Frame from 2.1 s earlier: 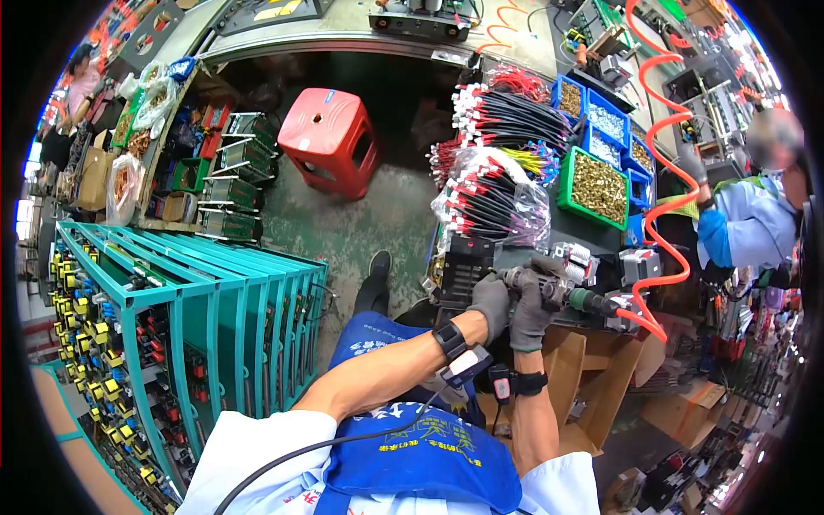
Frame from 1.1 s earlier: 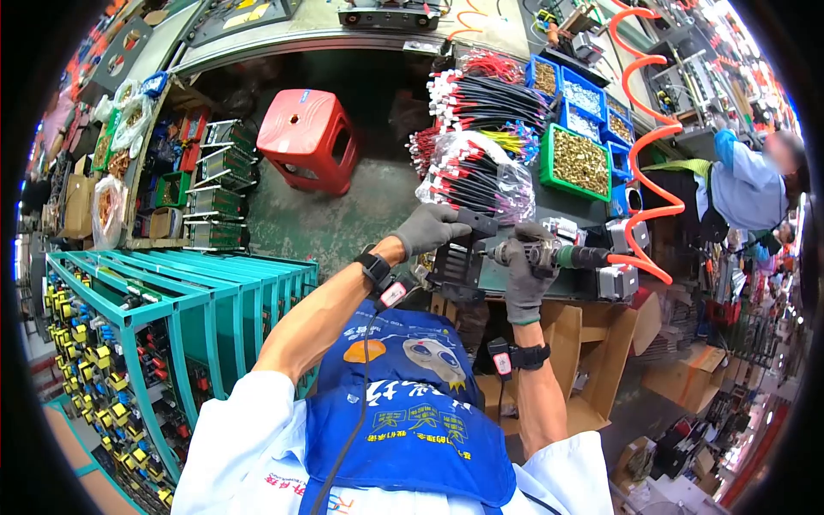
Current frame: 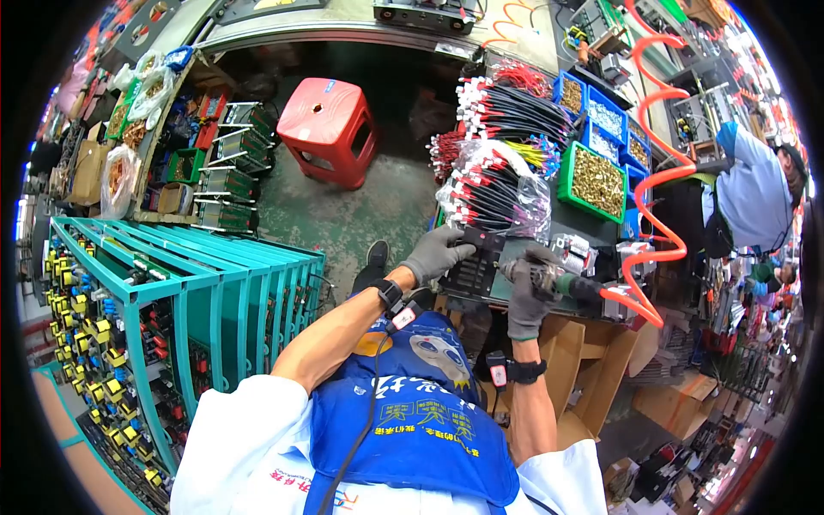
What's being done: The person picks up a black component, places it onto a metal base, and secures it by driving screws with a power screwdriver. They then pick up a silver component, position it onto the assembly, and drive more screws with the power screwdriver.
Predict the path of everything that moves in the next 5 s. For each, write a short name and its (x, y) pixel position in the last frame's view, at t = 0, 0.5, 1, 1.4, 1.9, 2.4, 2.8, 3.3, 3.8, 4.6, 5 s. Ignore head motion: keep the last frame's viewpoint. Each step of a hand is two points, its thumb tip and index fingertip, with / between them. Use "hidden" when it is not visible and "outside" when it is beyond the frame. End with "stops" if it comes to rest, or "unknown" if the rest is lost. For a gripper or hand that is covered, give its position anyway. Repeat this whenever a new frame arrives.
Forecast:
pneumatic power screwdriver: (551, 279) (556, 290) (545, 285) (517, 279) (496, 294) (539, 286) (553, 279) (540, 276) (516, 263) (519, 281) (578, 339)
left hand: (468, 247)/(467, 237) (443, 260)/(453, 267) (445, 266)/(453, 276) (451, 260)/(456, 275) (432, 261)/(445, 264) (431, 262)/(440, 265) (440, 264)/(452, 263) (446, 267)/(455, 273) (446, 257)/(456, 249) (455, 247)/(453, 254) (461, 253)/(461, 256)
right hand: (520, 263)/(534, 253) (528, 275)/(538, 258) (507, 272)/(515, 255) (482, 269)/(491, 256) (460, 282)/(468, 270) (500, 273)/(508, 258) (518, 263)/(529, 250) (505, 263)/(515, 248) (481, 247)/(493, 234) (485, 260)/(498, 246) (554, 311)/(574, 302)

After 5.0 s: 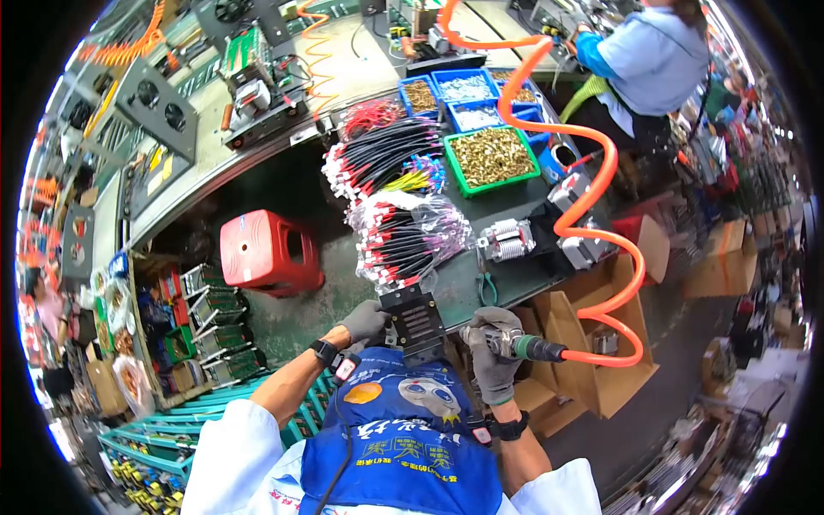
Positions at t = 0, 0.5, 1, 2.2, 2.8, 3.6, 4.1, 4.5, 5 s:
pneumatic power screwdriver: (512, 344) (454, 317) (413, 323) (384, 318) (378, 321) (376, 326) (382, 326) (373, 324) (355, 345)
silver transformer with black bracket: (417, 323) (404, 320) (396, 313) hidden hidden hidden (411, 305) (418, 318) (413, 319)
left hand: (392, 315)/(396, 316) (387, 316)/(394, 316) (387, 315)/(395, 315) (393, 318)/(400, 318) (396, 319)/(400, 312) (391, 322)/(397, 318) (384, 332)/(392, 328) (376, 324)/(380, 317) (467, 179)/(473, 173)
right hand: (473, 332)/(486, 315) (415, 315)/(424, 297) (384, 320)/(386, 305) (365, 324)/(398, 300) (361, 322)/(368, 306) (358, 326)/(365, 319) (357, 322)/(369, 314) (365, 342)/(374, 305) (358, 338)/(375, 307)

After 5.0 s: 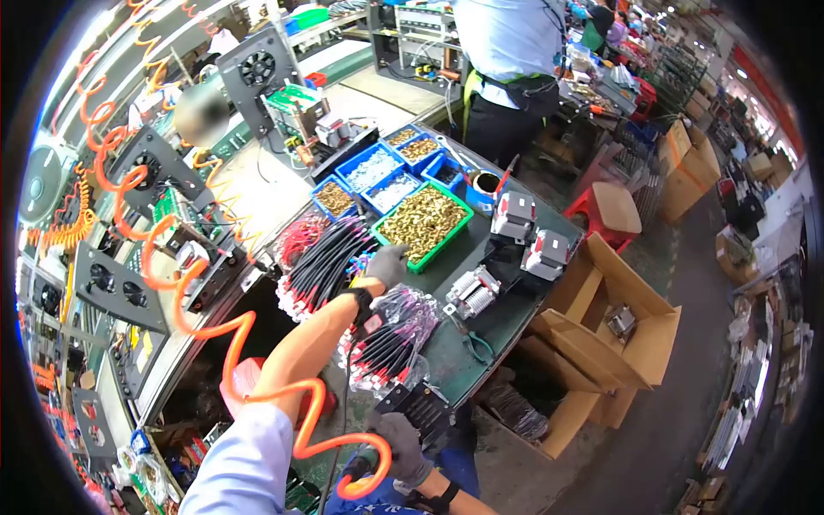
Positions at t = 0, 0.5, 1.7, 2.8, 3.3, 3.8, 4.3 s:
pneumatic power screwdriver: (364, 461) (374, 453) (443, 415) (465, 397) (463, 409) (460, 405) (442, 381)
left hand: (404, 259)/(408, 251) (417, 230)/(422, 221) (397, 432)/(413, 422) (416, 395)/(435, 408) (408, 425)/(411, 427) stops
right hand: (364, 454)/(367, 421) (372, 441)/(370, 416) (417, 425)/(408, 409) (438, 407)/(437, 398) (433, 415)/(432, 408) (429, 411)/(426, 403) (412, 391)/(408, 381)

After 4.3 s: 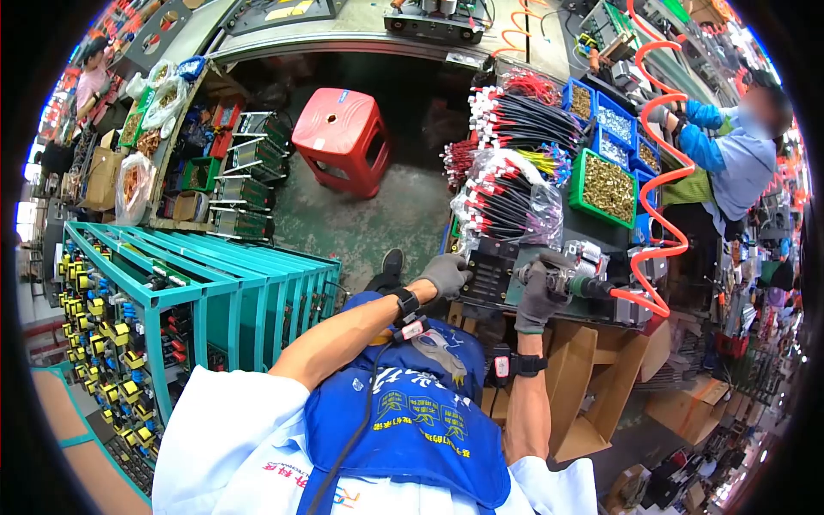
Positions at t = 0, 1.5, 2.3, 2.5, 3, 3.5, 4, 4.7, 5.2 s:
pneumatic power screwdriver: (566, 283) (514, 271) (517, 289) (522, 291) (490, 303) (515, 293) (560, 169) (538, 183) (538, 183)
silver transformer with black bracket: (489, 276) (473, 277) (473, 277) (475, 276) (486, 264) (485, 264) (486, 276) (484, 279) (492, 302)
left hand: (471, 276)/(465, 273) (469, 272)/(464, 271) (468, 274)/(463, 273) (469, 273)/(463, 275) (469, 278)/(464, 273) (468, 276)/(464, 273) (468, 273)/(466, 275) (468, 251)/(467, 258) (501, 274)/(500, 283)
right hand: (539, 264)/(547, 256) (482, 254)/(492, 243) (484, 276)/(491, 265) (482, 279)/(494, 266) (464, 283)/(467, 278) (482, 274)/(490, 264) (543, 184)/(555, 181) (521, 274)/(510, 283) (505, 296)/(491, 291)

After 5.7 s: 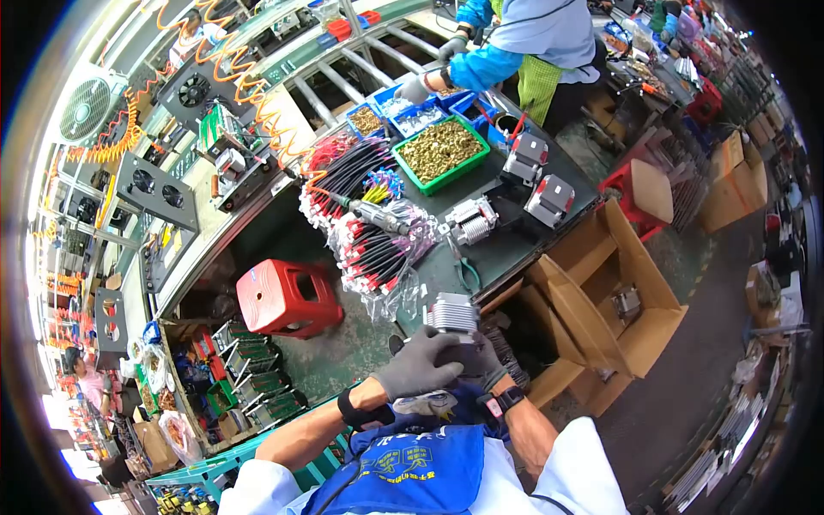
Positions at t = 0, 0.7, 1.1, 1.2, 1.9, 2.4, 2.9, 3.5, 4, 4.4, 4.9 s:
silver transformer with black bracket: (451, 328) (563, 354) (533, 329) (527, 327) (538, 373) (553, 348) (534, 293) (502, 241) (498, 232) (485, 226) (488, 227)
silver transformer with black bracket: (471, 220) (471, 220) (471, 220) (471, 220) (478, 222) (458, 235) (413, 293) (401, 318) (406, 325) stops
green-handled pliers: (466, 272) (458, 256) (367, 241) (362, 237) (369, 244) (374, 249) stops
left hand: (453, 368)/(455, 340) (476, 270)/(456, 261) (392, 248)/(376, 251) (385, 240)/(365, 238) (492, 205)/(479, 211) (451, 222)/(453, 218) (391, 298)/(393, 289) (380, 313)/(389, 304) (372, 303)/(381, 287) (430, 204)/(433, 217) (485, 202)/(477, 204)
right hand: (472, 333)/(446, 333) (576, 345)/(566, 336) (548, 320)/(539, 311) (541, 319)/(532, 309) (571, 369)/(556, 353) (577, 346)/(560, 333) (542, 296)/(531, 289) (518, 237)/(503, 237) (506, 240)/(504, 225) (499, 233)/(503, 207) (493, 228)/(507, 206)

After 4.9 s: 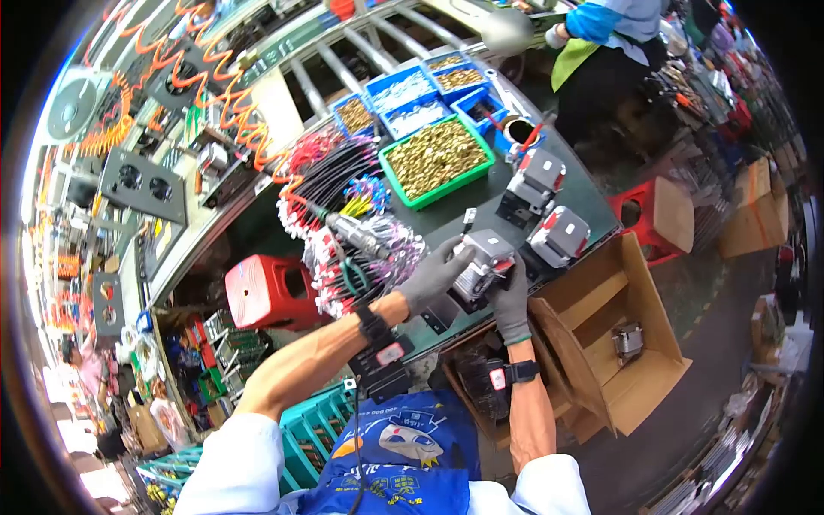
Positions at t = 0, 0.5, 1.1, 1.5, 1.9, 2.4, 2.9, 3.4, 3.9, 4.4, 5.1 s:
silver transformer with black bracket: (478, 268) (461, 275) stops
silver transformer with black bracket: (381, 370) (381, 370) (381, 370) (376, 355) (380, 355) (379, 350) (377, 353) stops
left hand: (473, 249)/(465, 241) (445, 254)/(447, 252) (316, 333)/(326, 336) (347, 370)/(355, 358) (347, 375)/(354, 357) (346, 369)/(354, 348) (345, 371)/(354, 364) (343, 374)/(352, 371) stops
right hand: (482, 275)/(503, 246) (466, 290)/(485, 252) (402, 372)/(400, 368) (384, 376)/(376, 366) (389, 374)/(380, 362) (378, 376)/(371, 355) (382, 367)/(378, 364) (387, 369)/(384, 368) (390, 369)/(386, 369) stops

